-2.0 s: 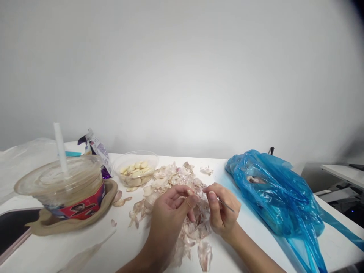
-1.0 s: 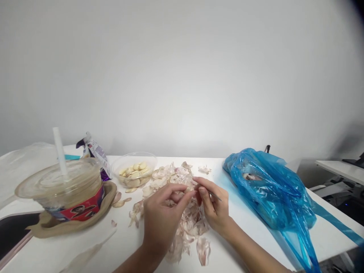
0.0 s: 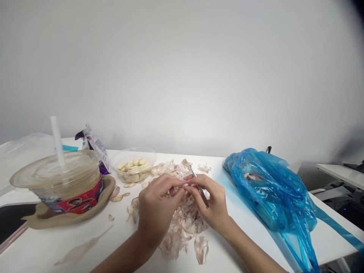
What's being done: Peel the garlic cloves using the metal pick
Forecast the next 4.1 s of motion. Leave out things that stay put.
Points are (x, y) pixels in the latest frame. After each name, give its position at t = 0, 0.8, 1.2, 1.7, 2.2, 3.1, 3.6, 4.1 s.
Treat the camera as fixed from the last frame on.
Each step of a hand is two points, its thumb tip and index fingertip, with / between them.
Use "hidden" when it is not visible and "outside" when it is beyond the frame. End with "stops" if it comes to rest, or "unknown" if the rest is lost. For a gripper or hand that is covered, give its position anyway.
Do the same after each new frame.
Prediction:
metal pick: (200, 187) (197, 188) (195, 191) (206, 184) (195, 195) (206, 185) stops
small garlic clove: (185, 186) (185, 184) (183, 186) (178, 176) (178, 185) (190, 182) (191, 185) (192, 187)
left hand: (185, 187)/(187, 187) (185, 184)/(186, 186) (181, 185)/(186, 196) (182, 178)/(179, 179) (176, 174)/(182, 178) (192, 186)/(194, 179) (193, 189)/(195, 179) (196, 190)/(198, 181)
right hand: (191, 189)/(187, 186) (192, 188)/(185, 191) (191, 193)/(182, 194) (200, 185)/(196, 185) (187, 196)/(183, 197) (200, 188)/(193, 184) (198, 191)/(192, 188) (199, 190)/(193, 189)

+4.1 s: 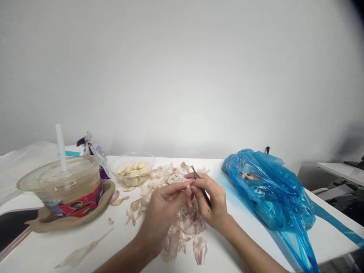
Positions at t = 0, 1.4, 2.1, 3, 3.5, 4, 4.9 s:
metal pick: (201, 187) (197, 186) (198, 191) (197, 188) (195, 192) (193, 189) (197, 189)
left hand: (192, 190)/(194, 181) (161, 178)/(167, 185) (145, 249)/(151, 261) (151, 232)/(146, 236) (149, 229)/(150, 226) (150, 236)/(152, 230) (149, 237)/(153, 234)
right hand: (195, 189)/(188, 189) (193, 188)/(186, 180) (192, 192)/(186, 187) (192, 189)/(187, 181) (189, 192)/(185, 184) (190, 190)/(184, 184) (192, 189)/(187, 183)

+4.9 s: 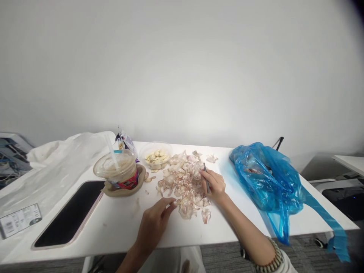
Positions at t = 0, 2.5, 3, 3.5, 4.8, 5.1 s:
metal pick: (206, 178) (200, 183) (200, 184) (202, 180) (199, 183) (200, 182)
right hand: (203, 177)/(199, 173) (197, 182)/(192, 180) (198, 184)/(192, 182) (199, 180)/(193, 177) (196, 183)/(190, 180) (197, 182)/(191, 178)

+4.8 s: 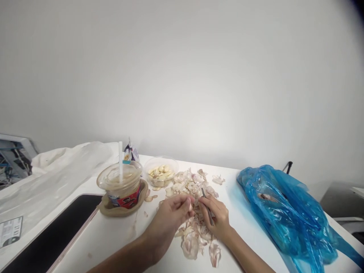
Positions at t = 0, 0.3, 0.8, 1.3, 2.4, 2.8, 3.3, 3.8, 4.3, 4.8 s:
small garlic clove: (191, 206) (186, 200) (184, 198) (186, 196) (192, 201) stops
left hand: (192, 201)/(194, 203) (186, 197)/(188, 195) (185, 197)/(186, 194) (187, 196)/(186, 189) (194, 205)/(191, 199) (194, 206)/(191, 200) (195, 206)/(192, 201) (195, 205)/(192, 200) (193, 200)/(193, 195) (194, 203)/(192, 195)
right hand: (204, 207)/(198, 202) (205, 205)/(199, 200) (209, 205)/(200, 196) (207, 203)/(203, 192) (201, 209)/(195, 202) stops

